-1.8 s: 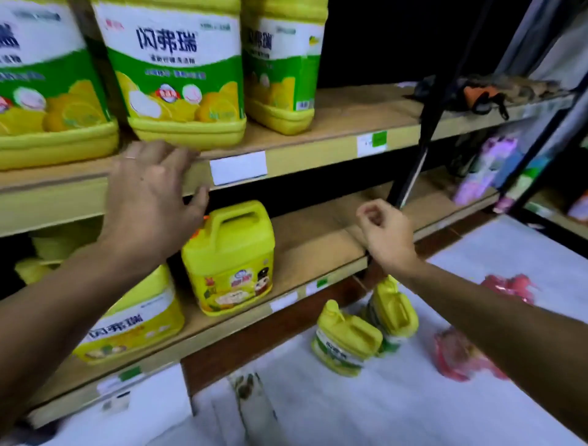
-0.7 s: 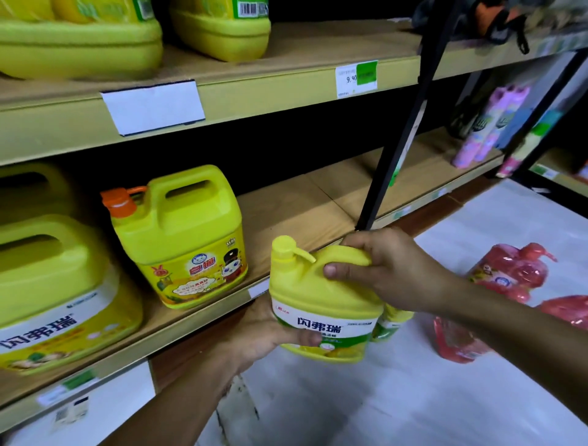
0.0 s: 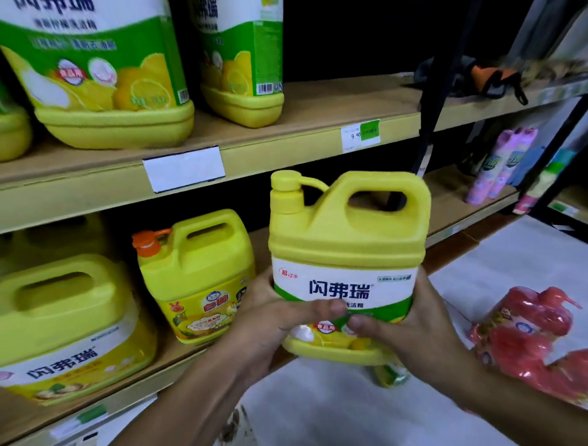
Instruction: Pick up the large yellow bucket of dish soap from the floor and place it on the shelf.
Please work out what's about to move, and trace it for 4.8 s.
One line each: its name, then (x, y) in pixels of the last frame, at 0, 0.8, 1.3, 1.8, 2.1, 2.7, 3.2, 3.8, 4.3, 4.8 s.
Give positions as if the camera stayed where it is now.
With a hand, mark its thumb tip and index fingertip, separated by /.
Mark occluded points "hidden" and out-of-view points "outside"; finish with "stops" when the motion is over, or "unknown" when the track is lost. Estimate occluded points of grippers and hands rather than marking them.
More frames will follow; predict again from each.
yellow dish soap jug with green and white label: (345, 271) outside (323, 17) (311, 20) (311, 45) stops
yellow dish soap jug with green and white label: (390, 373) (390, 373) (390, 373) (390, 373) (390, 373) (394, 335) (368, 305) (470, 114) hidden outside
left hand: (342, 317)/(329, 275) (355, 13)/outside (329, 98)/(284, 36) (316, 103)/(278, 54) (347, 111)/(334, 59) (333, 313)/(338, 306) (346, 342)/(332, 285) (442, 170)/(398, 138) (370, 60)/(370, 18) (244, 158)/(251, 130)
right hand: (347, 328)/(370, 255) outside (303, 37)/(357, 17) (301, 48)/(345, 25) (390, 186)/(390, 183) (391, 318)/(386, 303) (377, 292)/(346, 278) (472, 226)/(447, 143) (415, 13)/outside (356, 44)/(389, 18)

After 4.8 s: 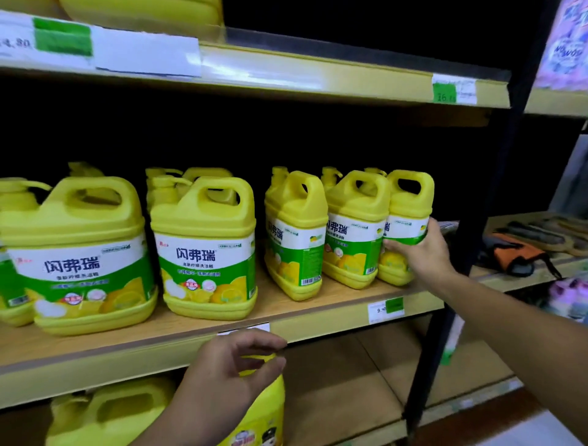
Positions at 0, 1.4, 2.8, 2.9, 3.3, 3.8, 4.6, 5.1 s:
yellow dish soap jug with green and white label: (81, 257) (81, 257) (82, 251) (75, 252) (59, 247) (31, 246) (1, 238) outside
yellow dish soap jug with green and white label: (11, 285) outside outside outside outside outside outside outside
yellow dish soap jug with green and white label: (87, 172) (87, 172) (87, 172) (87, 172) (87, 172) (87, 172) (87, 172) (99, 226)
left hand: (283, 366)/(290, 354) outside outside outside outside outside outside (3, 312)/outside
right hand: (382, 242)/(410, 222) (125, 366)/(114, 329) (71, 310)/(127, 236) (68, 307)/(124, 233) (65, 285)/(111, 235) (46, 278)/(80, 232) (31, 293)/(55, 252) (89, 255)/(117, 233)

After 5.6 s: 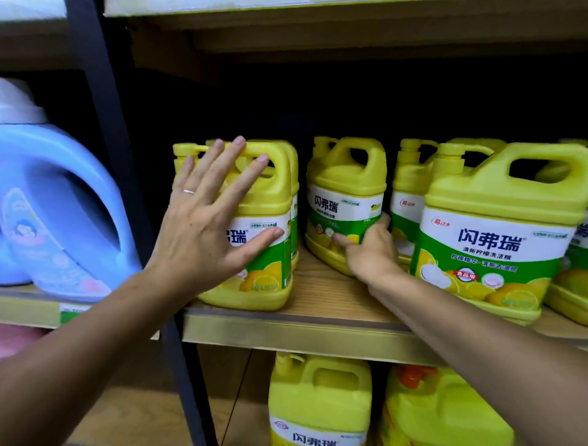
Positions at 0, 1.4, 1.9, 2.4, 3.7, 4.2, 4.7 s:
yellow dish soap jug with green and white label: (492, 235) (492, 235) (492, 235) (486, 228) (411, 216) (405, 200) (417, 167)
yellow dish soap jug with green and white label: (345, 205) (372, 234) (414, 237) (405, 234) (387, 238) (380, 236) (370, 236)
left hand: (277, 224)/(257, 156) (421, 236)/(404, 139) stops
right hand: (332, 231)/(373, 217) (371, 287)/(371, 239) (526, 241)/(532, 239) (475, 271)/(559, 204) (401, 265)/(436, 201) (392, 268)/(403, 210) (464, 214)/(521, 190)

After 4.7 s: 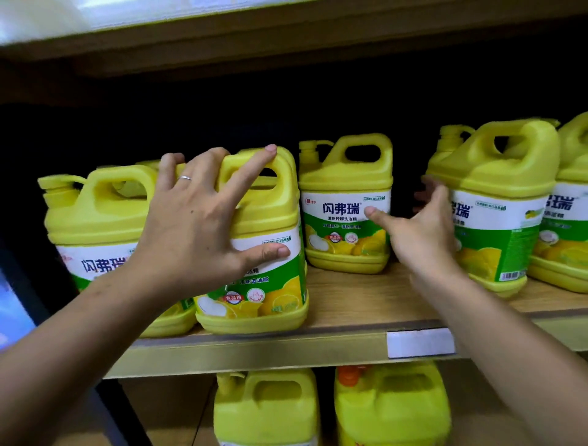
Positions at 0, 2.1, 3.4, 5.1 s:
yellow dish soap jug with green and white label: (346, 204) (361, 232) (335, 214) hidden
left hand: (290, 239)/(262, 144) (280, 248)/(261, 153) (292, 241)/(263, 145) unknown
right hand: (364, 208)/(414, 178) (394, 255)/(398, 213) (356, 235)/(371, 187) (334, 268)/(324, 219)

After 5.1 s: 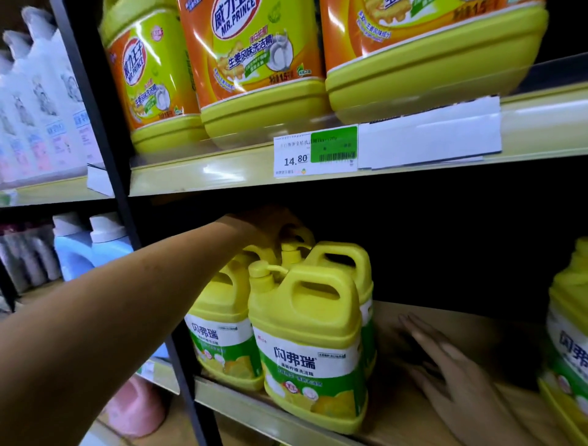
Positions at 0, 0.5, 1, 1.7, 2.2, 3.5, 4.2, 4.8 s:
yellow dish soap jug with green and white label: (568, 345) (568, 345) (568, 345) (568, 345) outside (380, 289) (354, 265) (348, 254)
yellow dish soap jug with green and white label: hidden hidden (270, 245) (265, 232) stops
right hand: (406, 373)/(398, 318) (404, 371)/(402, 318) (408, 383)/(397, 338) outside outside (392, 313)/(393, 280) (367, 303)/(367, 274) (370, 307)/(380, 273)

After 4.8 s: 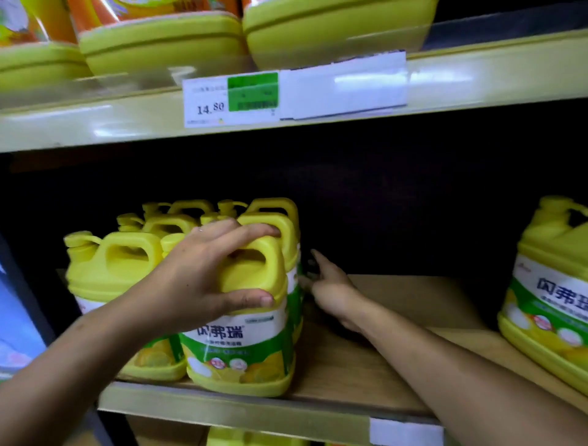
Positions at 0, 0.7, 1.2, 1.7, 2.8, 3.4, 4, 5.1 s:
yellow dish soap jug with green and white label: (553, 294) outside (578, 303) (435, 315) (352, 326) stops
yellow dish soap jug with green and white label: hidden outside outside outside outside outside outside (427, 273)
left hand: (276, 303)/(277, 233) (280, 293)/(270, 224) (280, 293)/(270, 224) (281, 292)/(269, 224) (279, 291)/(267, 220) (280, 289)/(268, 220) (273, 292)/(268, 220) (280, 289)/(271, 221)
right hand: (298, 277)/(306, 245) outside outside (473, 355)/(476, 289) (480, 336)/(480, 290) outside (571, 340)/outside (417, 313)/(428, 274)

